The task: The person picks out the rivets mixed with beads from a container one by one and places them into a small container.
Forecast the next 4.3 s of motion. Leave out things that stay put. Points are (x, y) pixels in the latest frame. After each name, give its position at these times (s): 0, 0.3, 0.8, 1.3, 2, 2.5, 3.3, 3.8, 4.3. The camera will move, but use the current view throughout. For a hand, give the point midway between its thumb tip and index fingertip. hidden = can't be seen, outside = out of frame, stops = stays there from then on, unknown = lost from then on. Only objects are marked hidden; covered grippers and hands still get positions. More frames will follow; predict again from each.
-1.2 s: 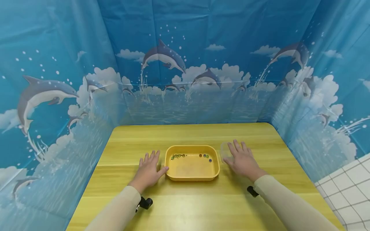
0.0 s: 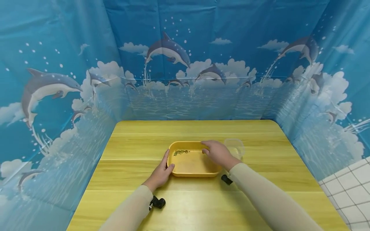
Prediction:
right hand: (207, 147) (201, 147) (198, 146) (196, 150) (194, 154) (194, 156) (193, 158) stops

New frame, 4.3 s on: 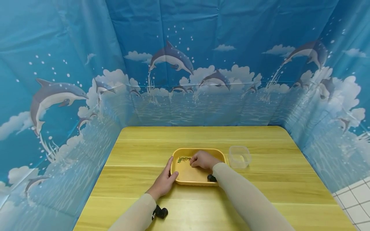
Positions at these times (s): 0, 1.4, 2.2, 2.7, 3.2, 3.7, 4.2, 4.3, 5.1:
small metal rivet: (191, 164) (208, 147) (235, 145) (240, 149) (240, 150) hidden hidden hidden hidden
right hand: (196, 166) (214, 146) (241, 145) (245, 150) (246, 150) (243, 149) (222, 147) (218, 147) (199, 152)

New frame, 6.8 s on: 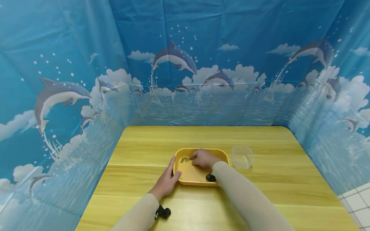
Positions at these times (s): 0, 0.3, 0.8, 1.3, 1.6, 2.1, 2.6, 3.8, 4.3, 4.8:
small metal rivet: hidden hidden hidden hidden hidden (192, 166) (194, 164) (207, 148) (221, 145) (235, 148)
right hand: (196, 161) (195, 163) (196, 165) (198, 166) (198, 166) (198, 166) (200, 163) (213, 148) (227, 145) (241, 148)

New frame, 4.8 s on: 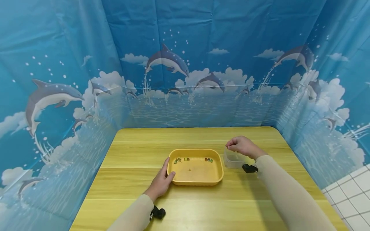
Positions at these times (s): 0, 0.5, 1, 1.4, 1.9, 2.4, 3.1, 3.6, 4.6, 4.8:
right hand: (232, 147) (237, 149) (237, 150) (235, 149) (232, 149) (228, 148) (221, 149) (215, 150) (203, 155) (201, 157)

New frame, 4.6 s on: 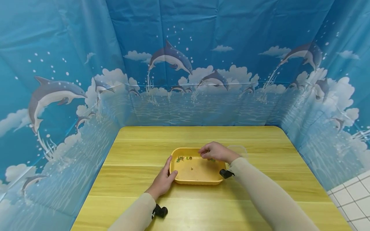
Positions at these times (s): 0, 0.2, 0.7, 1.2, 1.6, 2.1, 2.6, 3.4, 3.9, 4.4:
right hand: (206, 154) (204, 156) (200, 160) (197, 162) (196, 164) (196, 168) (197, 170) stops

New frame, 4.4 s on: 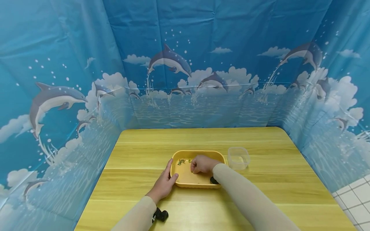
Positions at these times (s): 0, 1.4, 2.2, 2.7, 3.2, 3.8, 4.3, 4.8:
small metal rivet: hidden (192, 171) (191, 171) (192, 168) (196, 160) (212, 152) (229, 150) (235, 151)
right hand: (199, 173) (199, 171) (198, 171) (198, 168) (201, 161) (218, 152) (234, 150) (241, 151)

